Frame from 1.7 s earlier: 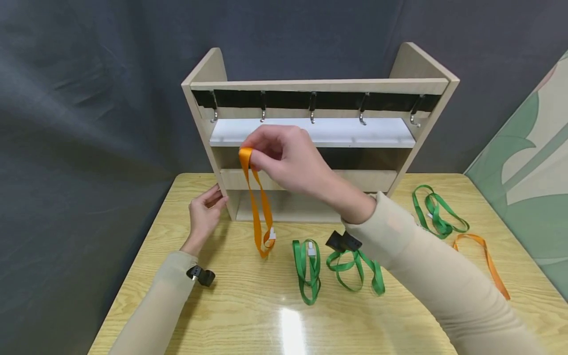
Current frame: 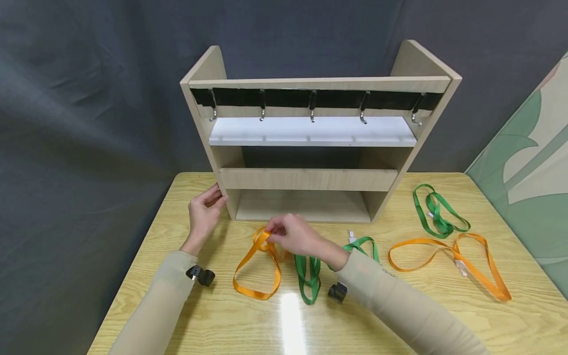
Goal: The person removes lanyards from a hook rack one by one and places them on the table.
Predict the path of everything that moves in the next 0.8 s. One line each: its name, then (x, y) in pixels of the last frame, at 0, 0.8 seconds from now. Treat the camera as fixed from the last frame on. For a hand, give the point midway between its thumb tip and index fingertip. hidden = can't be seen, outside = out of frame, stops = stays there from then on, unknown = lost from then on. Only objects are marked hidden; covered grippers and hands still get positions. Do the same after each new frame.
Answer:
right hand: (273, 238) (280, 258)

